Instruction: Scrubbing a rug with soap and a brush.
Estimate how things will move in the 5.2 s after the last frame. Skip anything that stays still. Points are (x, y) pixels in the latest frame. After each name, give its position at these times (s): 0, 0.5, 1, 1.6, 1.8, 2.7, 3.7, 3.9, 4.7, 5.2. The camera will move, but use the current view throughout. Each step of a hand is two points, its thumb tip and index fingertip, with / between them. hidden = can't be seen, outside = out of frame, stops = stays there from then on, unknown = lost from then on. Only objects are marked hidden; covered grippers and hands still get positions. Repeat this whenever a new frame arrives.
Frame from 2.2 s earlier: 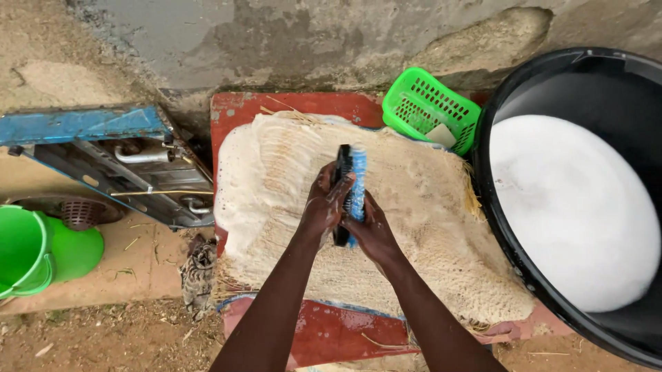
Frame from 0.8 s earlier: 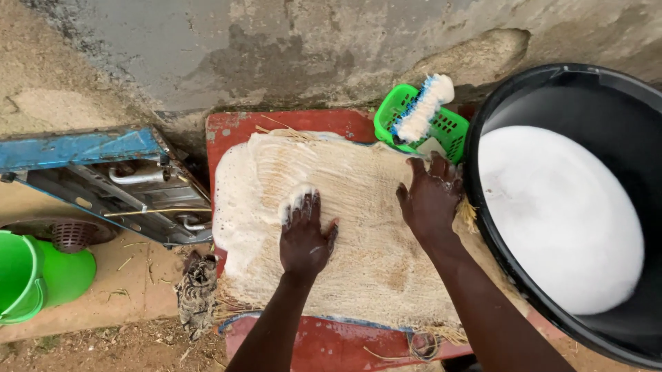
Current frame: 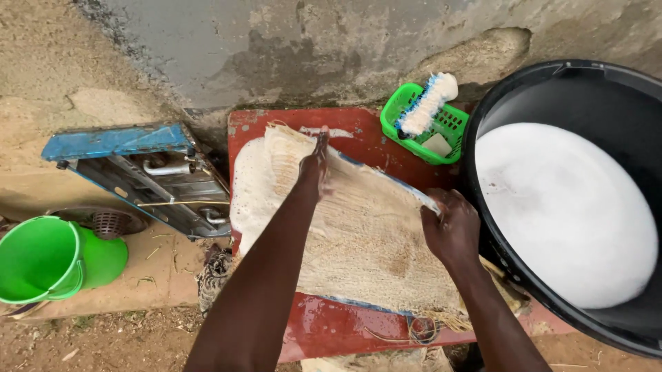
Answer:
beige rug with blue trim: (352, 227) (364, 227) (417, 217) (327, 237) (317, 233) (303, 203) hidden hidden hidden hidden
left hand: (323, 145)/(316, 157) (302, 122)/(299, 127) (274, 57)/(250, 58) (249, 224)/(217, 213) (263, 227)/(213, 209) (263, 241)/(233, 217) (327, 239)/(294, 216) (355, 257)/(320, 231) outside unknown
right hand: (426, 207)/(429, 192) (448, 197)/(452, 175) (502, 174)/(497, 145) (330, 330)/(324, 304) (362, 259)/(366, 236) (405, 200)/(417, 176) (386, 242)/(420, 221) (378, 259)/(410, 235) outside unknown

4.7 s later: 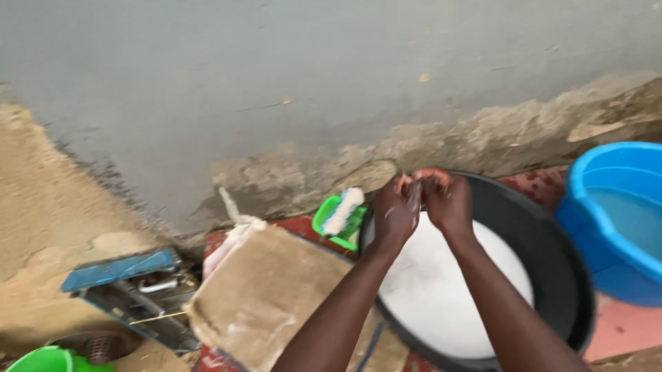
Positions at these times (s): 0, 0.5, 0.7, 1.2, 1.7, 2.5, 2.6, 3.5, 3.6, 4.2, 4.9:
purple detergent sachet: hidden hidden hidden hidden outside outside outside (304, 161) (291, 179) (230, 199) (271, 184)
left hand: (419, 179)/(412, 191) outside outside unknown
right hand: (421, 178)/(416, 177) outside outside unknown

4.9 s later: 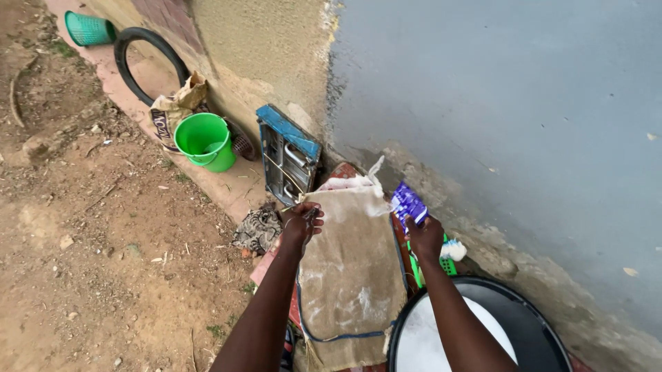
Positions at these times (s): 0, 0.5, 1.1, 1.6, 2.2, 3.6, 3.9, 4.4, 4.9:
purple detergent sachet: (409, 206) (397, 237) (368, 276) (403, 295) (439, 267) (374, 295) (389, 305) (437, 269) (452, 261)
left hand: (314, 207)/(319, 207) (337, 225)/(340, 224) (327, 242)/(331, 241) (334, 249)/(337, 248) (339, 256)/(343, 255) (318, 244)/(324, 244) (329, 254)/(334, 253) (344, 263)/(349, 263) (346, 269)/(350, 269)
right hand: (407, 214)/(411, 224) (395, 249)/(399, 255) (369, 287)/(373, 288) (406, 305)/(410, 307) (439, 278)/(440, 278) (382, 300)/(387, 306) (397, 313)/(401, 317) (443, 281)/(445, 287) (457, 275)/(453, 277)

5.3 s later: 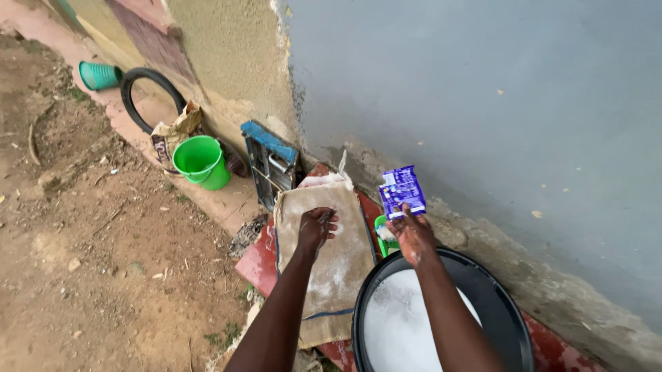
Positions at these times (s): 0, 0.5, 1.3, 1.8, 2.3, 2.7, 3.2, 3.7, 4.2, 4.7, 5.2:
purple detergent sachet: (402, 192) (431, 166) hidden hidden hidden hidden hidden hidden hidden hidden hidden
left hand: (331, 211)/(335, 212) (408, 178)/(406, 177) unknown
right hand: (407, 208)/(403, 207) (439, 193)/(430, 190) unknown

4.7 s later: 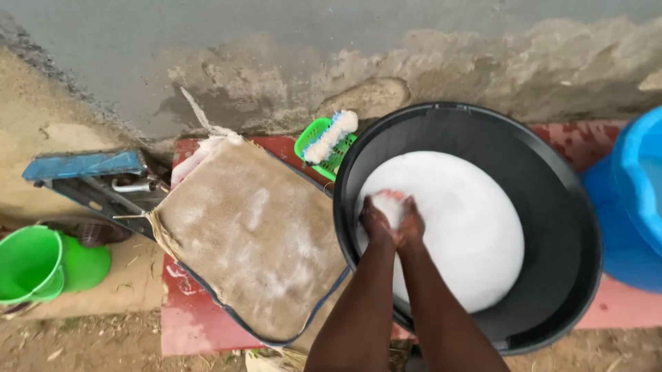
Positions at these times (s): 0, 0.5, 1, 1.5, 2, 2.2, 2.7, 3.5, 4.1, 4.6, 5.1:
left hand: (351, 195)/(371, 191) (275, 164)/(297, 160) (204, 164)/(234, 162) (198, 175)/(212, 170) (173, 222)/(185, 212) (219, 205)/(222, 192) (344, 181)/(357, 191) (317, 150)/(346, 154) (276, 192)/(294, 195) (247, 221)/(264, 217) (237, 246)/(243, 237)
right hand: (406, 200)/(388, 199) (331, 174)/(317, 167) (242, 167)/(231, 171) (215, 167)/(212, 168) (184, 215)/(177, 214) (212, 197)/(210, 190) (379, 193)/(370, 190) (372, 164)/(358, 159) (288, 186)/(272, 189) (268, 218)/(255, 220) (244, 235)/(241, 232)

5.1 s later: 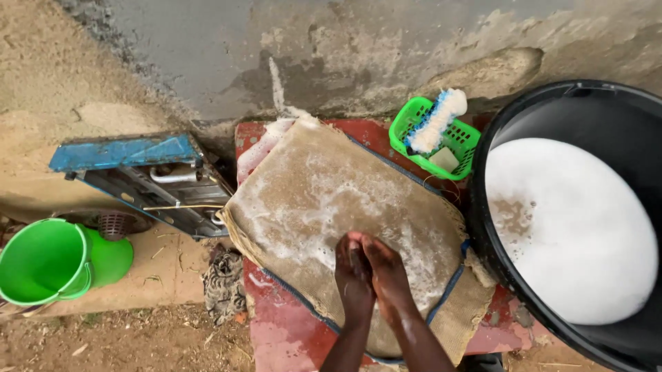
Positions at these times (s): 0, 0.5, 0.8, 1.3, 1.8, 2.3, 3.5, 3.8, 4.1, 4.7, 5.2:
scrub brush with blue and white bristles: (435, 122) (435, 122) (432, 117) (382, 154) (322, 199) (289, 158) (289, 198) (267, 184) (295, 213) (282, 221) (266, 233)
left hand: (350, 254)/(351, 243) (304, 228)/(276, 209) (300, 221)/(271, 205) (303, 224)/(273, 207) (311, 219)/(291, 196) (315, 228)/(300, 210) (287, 226)/(271, 208) (280, 227)/(267, 208) (277, 227)/(263, 207) (259, 226)/(241, 210) (255, 232)/(236, 218)
right hand: (372, 243)/(359, 239) (421, 134)/(446, 122) (421, 118)/(447, 111) (379, 176)/(402, 153) (328, 226)/(329, 193) (297, 181)/(290, 151) (291, 211)/(288, 185) (273, 199)/(268, 172) (300, 230)/(294, 203) (293, 240)/(285, 214) (278, 243)/(268, 219)

